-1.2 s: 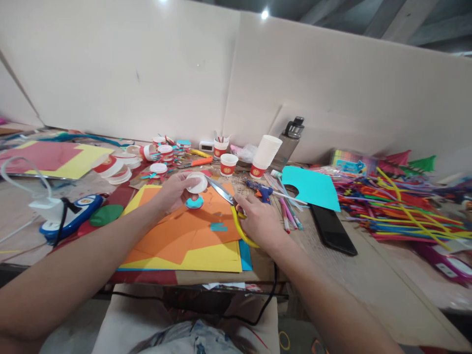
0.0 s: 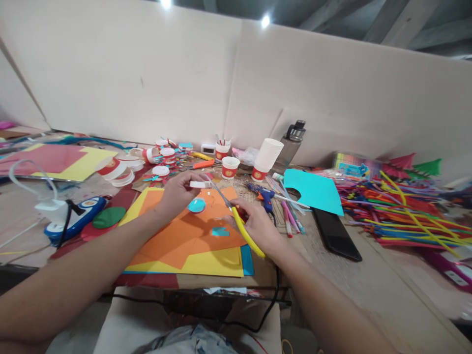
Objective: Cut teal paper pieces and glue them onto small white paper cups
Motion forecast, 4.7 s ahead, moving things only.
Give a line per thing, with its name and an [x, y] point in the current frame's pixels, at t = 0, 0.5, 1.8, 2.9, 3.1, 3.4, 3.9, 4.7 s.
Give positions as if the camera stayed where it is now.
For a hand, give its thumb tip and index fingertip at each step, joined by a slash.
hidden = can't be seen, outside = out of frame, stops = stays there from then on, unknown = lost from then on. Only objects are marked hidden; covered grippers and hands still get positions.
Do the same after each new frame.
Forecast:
white paper cup base: [199, 184] [197, 181] [204, 171] stops
left hand: [203, 186]/[204, 184] [203, 185]/[201, 180] [200, 172]/[200, 175] [203, 176]/[201, 178] stops
right hand: [223, 217]/[226, 209] [218, 223]/[219, 217] [224, 212]/[224, 217] [224, 213]/[230, 224] stops

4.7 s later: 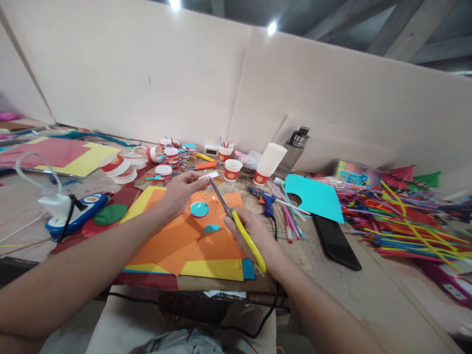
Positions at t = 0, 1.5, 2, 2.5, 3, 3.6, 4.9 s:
yellow-handled scissors: [233, 214] [232, 214] [232, 215] [234, 212] [233, 212] [241, 208] [239, 211]
white paper cup base: [210, 175] [210, 176] [210, 177] [209, 177] [204, 178] [204, 184] [205, 186]
right hand: [223, 219]/[230, 227] [223, 219]/[229, 226] [225, 219]/[231, 228] [224, 216]/[233, 228] [222, 226]/[225, 208] [241, 213]/[237, 204] [244, 217]/[236, 207]

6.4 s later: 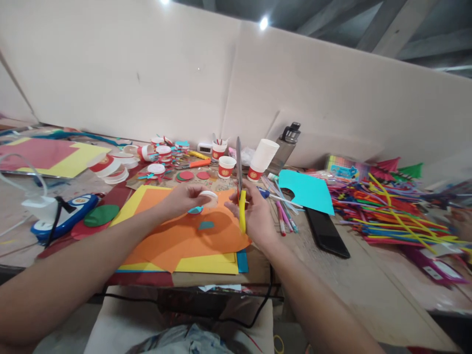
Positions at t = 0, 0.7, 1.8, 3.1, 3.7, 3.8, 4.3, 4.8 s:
yellow-handled scissors: [241, 195] [240, 196] [230, 210] hidden hidden hidden [233, 214] [233, 214]
white paper cup base: [209, 198] [209, 201] [204, 192] [212, 207] stops
teal-covered cup base: [195, 209] [195, 209] [195, 209] [206, 196] [209, 202] [210, 202] [197, 187] [194, 191]
left hand: [213, 199]/[211, 202] [211, 202]/[210, 201] [205, 195]/[206, 194] [203, 190]/[203, 189] [203, 215]/[212, 196] [203, 213]/[213, 194] [196, 175]/[205, 182] [199, 181]/[203, 184]
right hand: [226, 202]/[233, 182] [232, 199]/[235, 186] [225, 202]/[225, 192] [212, 202]/[211, 200] [215, 201]/[209, 193] [215, 200]/[211, 191] [211, 212]/[209, 212] [208, 225]/[208, 227]

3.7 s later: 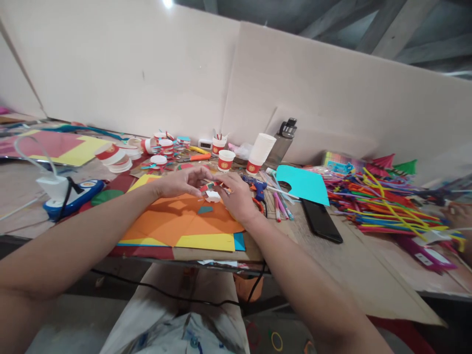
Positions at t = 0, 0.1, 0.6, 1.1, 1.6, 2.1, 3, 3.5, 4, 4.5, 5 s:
teal-covered cup base: [209, 185] [210, 185] [198, 172] [195, 177] [192, 189] [189, 193] stops
small teal paper piece: [206, 209] [206, 209] [206, 209] [206, 209] [209, 204] [214, 184] [189, 167] [176, 158] [171, 161] [174, 161] [180, 161]
orange paper circle: [203, 168] [203, 168] [203, 168] [203, 168] [203, 168] [203, 168] [203, 168] [203, 168] [203, 168] [204, 162] [214, 164]
left hand: [204, 196]/[211, 181] [203, 195]/[213, 179] [197, 162]/[206, 169] [200, 168]/[203, 172] [199, 183]/[200, 184] [209, 178]/[208, 186] [196, 162]/[194, 166] [178, 152]/[180, 151] [174, 153]/[172, 151] [179, 152]/[176, 151] [182, 156]/[181, 156]
right hand: [214, 186]/[209, 179] [214, 186]/[211, 176] [211, 197]/[209, 197] [208, 210]/[208, 212] [213, 207]/[212, 210] [212, 191]/[214, 197] [214, 204]/[211, 206] [219, 184]/[217, 190] [201, 166]/[204, 168] [201, 162]/[203, 161] [218, 159]/[214, 162]

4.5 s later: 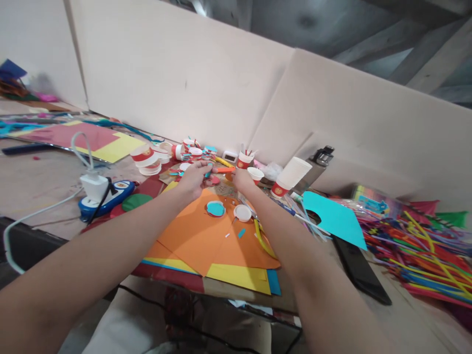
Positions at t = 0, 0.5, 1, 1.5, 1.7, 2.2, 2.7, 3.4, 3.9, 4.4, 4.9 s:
small teal paper piece: [207, 175] [213, 176] [213, 162] [228, 175] [237, 183] [254, 205] [251, 214] [240, 230] [249, 229] [279, 212] [252, 228]
orange paper circle: [229, 177] [247, 184] [242, 228] [236, 242] [236, 242] [236, 242] [236, 242] [236, 242] [238, 245] [252, 204] [242, 196]
left hand: [214, 166]/[211, 165] [216, 170]/[215, 170] [211, 165]/[213, 164] [228, 181]/[221, 180] [236, 191]/[228, 189] [248, 208]/[241, 209] [233, 197]/[227, 199] [237, 208]/[231, 210] [234, 241]/[238, 235] [248, 203]/[244, 206] [244, 198]/[238, 192]
right hand: [227, 177]/[229, 175] [251, 179]/[246, 181] [245, 219]/[238, 219] [240, 223]/[236, 224] [256, 206]/[251, 204] [249, 207]/[251, 209] [251, 209]/[253, 209] [236, 238]/[240, 238] [239, 236]/[243, 234] [260, 210]/[268, 210] [243, 238]/[247, 232]

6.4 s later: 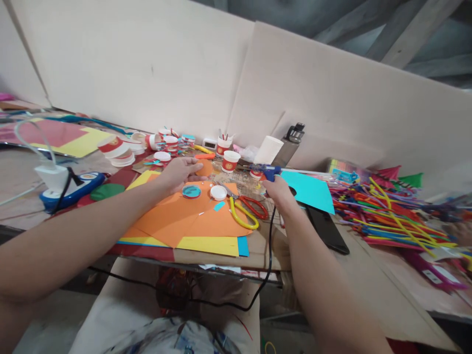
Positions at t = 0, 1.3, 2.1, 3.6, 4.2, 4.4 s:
small teal paper piece: [219, 206] [219, 206] [219, 206] [219, 207] [229, 181] [231, 182]
orange paper circle: [204, 168] [209, 177] [210, 176] [211, 176] [215, 188] [216, 190]
blue hot glue gun: hidden [242, 170] [251, 167] [258, 190] hidden hidden
left hand: [204, 165]/[204, 165] [213, 176]/[210, 175] [213, 176]/[208, 175] [214, 177]/[210, 177] [218, 187]/[216, 187] [219, 189]/[218, 189]

